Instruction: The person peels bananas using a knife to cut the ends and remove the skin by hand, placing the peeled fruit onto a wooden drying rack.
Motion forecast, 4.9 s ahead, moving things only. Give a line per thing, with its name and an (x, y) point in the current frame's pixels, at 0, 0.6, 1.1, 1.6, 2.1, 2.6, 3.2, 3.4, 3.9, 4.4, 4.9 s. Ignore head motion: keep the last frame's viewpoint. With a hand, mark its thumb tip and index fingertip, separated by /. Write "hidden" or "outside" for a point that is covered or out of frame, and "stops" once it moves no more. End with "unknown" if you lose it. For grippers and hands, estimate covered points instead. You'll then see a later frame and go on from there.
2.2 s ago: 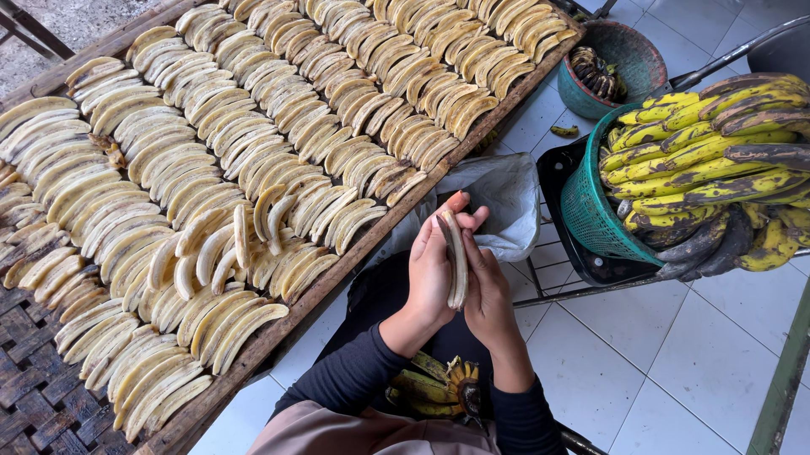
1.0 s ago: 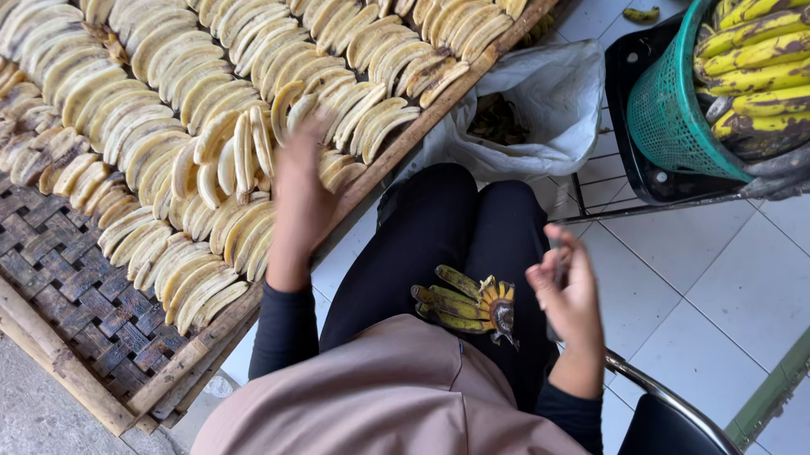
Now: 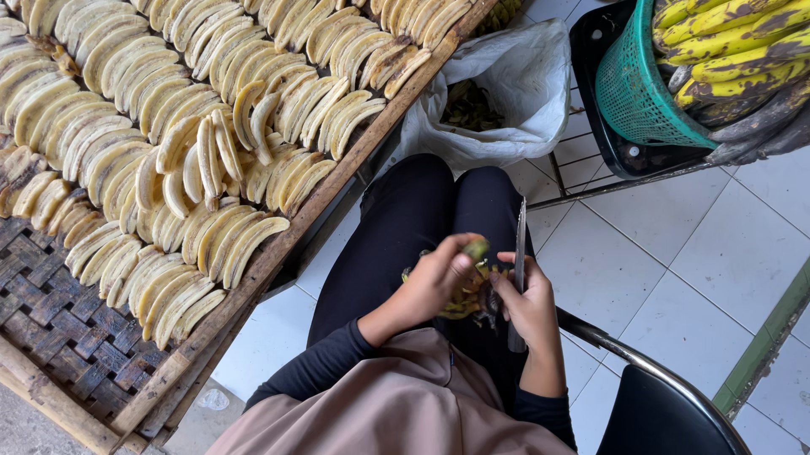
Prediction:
kitchen knife: (520, 263) (537, 210) (501, 145) (504, 134) (526, 92) (536, 105) (534, 86) (537, 82) (522, 102) (556, 110) (571, 64)
small banana: (471, 254) (434, 188) (499, 150) (512, 128) (512, 115) (459, 60) (469, 69) (476, 78) (475, 89) (485, 96) (481, 106)
left hand: (470, 259)/(480, 241) (444, 200)/(440, 162) (496, 167)/(503, 132) (497, 133)/(504, 106) (502, 126)/(513, 96) (456, 75)/(444, 44) (462, 60)/(439, 38) (464, 67)/(454, 45) (460, 75)/(456, 61) (477, 82)/(476, 50) (472, 99)/(477, 90)
right hand: (493, 274)/(498, 260) (537, 238)/(549, 200) (503, 172)/(524, 136) (504, 155)/(526, 123) (524, 122)/(521, 116) (558, 82)/(524, 101) (508, 101)/(514, 81) (508, 95)/(510, 93) (510, 99)/(514, 94) (531, 89)/(539, 92) (550, 68)/(556, 61)

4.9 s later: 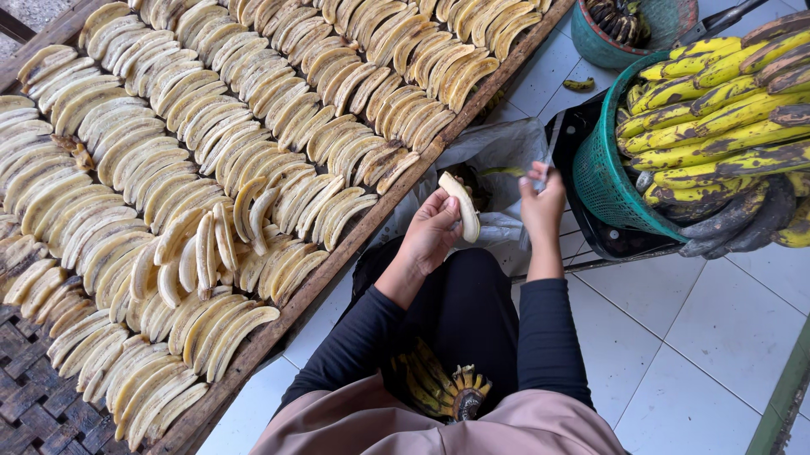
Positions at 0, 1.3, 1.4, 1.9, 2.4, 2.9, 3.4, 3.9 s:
kitchen knife: (545, 167) (530, 199) (537, 192) (510, 174) (520, 164) (537, 155) (493, 198) (480, 257)
small banana: (463, 205) (448, 184) (442, 179) (470, 175) (432, 162) (454, 170) (477, 210) (444, 230)
left hand: (455, 200)/(460, 190) (448, 193)/(433, 169) (444, 192)/(429, 168) (476, 201)/(453, 167) (445, 179)/(425, 148) (466, 193)/(437, 156) (475, 221)/(457, 189) (417, 191)/(444, 177)
right hand: (527, 169)/(533, 163) (517, 187)/(513, 192) (524, 178)/(521, 183) (480, 179)/(477, 182) (508, 184)/(513, 183) (521, 169)/(523, 163) (467, 216)/(483, 205) (472, 292)/(479, 237)

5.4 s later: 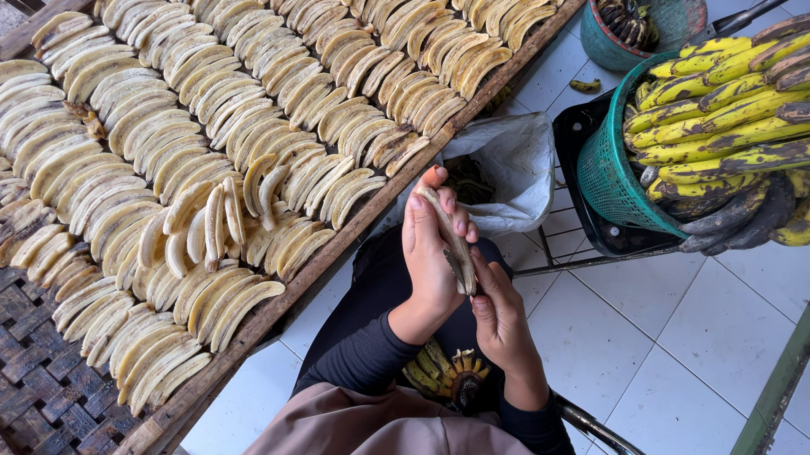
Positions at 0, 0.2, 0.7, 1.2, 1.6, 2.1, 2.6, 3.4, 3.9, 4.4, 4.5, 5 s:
kitchen knife: (453, 265) (455, 264) (474, 245) (493, 226) (509, 210) (523, 345) (492, 363) (512, 353) (512, 309) (493, 240) (498, 228) (537, 169)
small banana: (453, 238) (459, 247) (468, 265) (445, 251) (405, 233) (206, 210) (215, 207) stops
small banana: hidden hidden hidden hidden hidden (413, 366) (413, 366) (460, 357) (408, 293) (498, 230) (503, 221) (494, 159)
small bunch of bananas: (447, 374) (447, 374) (447, 374) (447, 374) (447, 374) (447, 374) (445, 368) (457, 332) (454, 353) stops
left hand: (414, 197)/(444, 174) (423, 204)/(457, 182) (439, 223)/(473, 204) (417, 215)/(451, 189) (381, 200)/(403, 178) (291, 208)/(251, 175) (410, 338)/(401, 300) (445, 381)/(447, 349) (415, 281)/(409, 243) (486, 237)/(497, 198) (489, 228)/(499, 192) (494, 159)/(506, 131)
right hand: (475, 291)/(475, 250) (477, 291)/(475, 249) (473, 277)/(474, 240) (462, 264)/(465, 224) (515, 247)/(534, 212) (504, 333)/(514, 302) (462, 377)/(469, 355) (473, 349)/(481, 338) (510, 348)/(532, 308) (491, 258)/(519, 218) (496, 245)/(522, 210) (553, 157)/(526, 168)

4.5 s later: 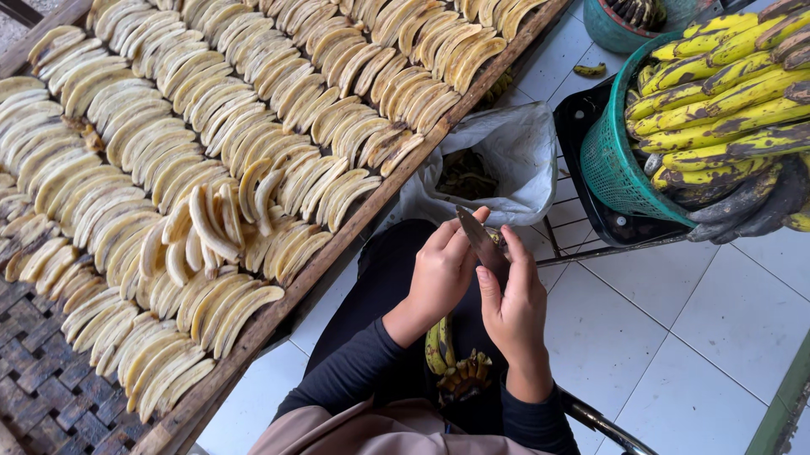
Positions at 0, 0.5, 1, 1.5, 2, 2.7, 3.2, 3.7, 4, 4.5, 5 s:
kitchen knife: (483, 246) (529, 172) (524, 171) (496, 170) (556, 144) (504, 167) (505, 156) (498, 161) (512, 165) (538, 160) (499, 162)
small banana: (491, 236) (482, 166) (480, 152) (472, 178) (468, 185) (474, 175) (478, 173) (470, 178) (473, 186) (462, 188) (463, 179)
banana peel: hidden hidden hidden hidden hidden hidden hidden hidden (489, 167) (505, 156) hidden
left hand: (477, 244)/(484, 209) (483, 167)/(492, 139) (478, 153)/(468, 129) (466, 167)/(468, 168) (467, 173)/(472, 169) (464, 166)/(474, 163) (474, 168)/(480, 162) (468, 170)/(481, 170) (476, 173)/(472, 150) (465, 180)/(466, 160) (455, 158)/(462, 143)
right hand: (482, 264)/(507, 228) (545, 159)/(518, 172) (519, 165)/(519, 167) (484, 188)/(496, 180) (526, 165)/(533, 157) (491, 168)/(483, 178) (491, 164)/(490, 168) (480, 171)/(485, 172) (490, 167)/(491, 173) (511, 165)/(516, 161) (477, 182)/(491, 154)

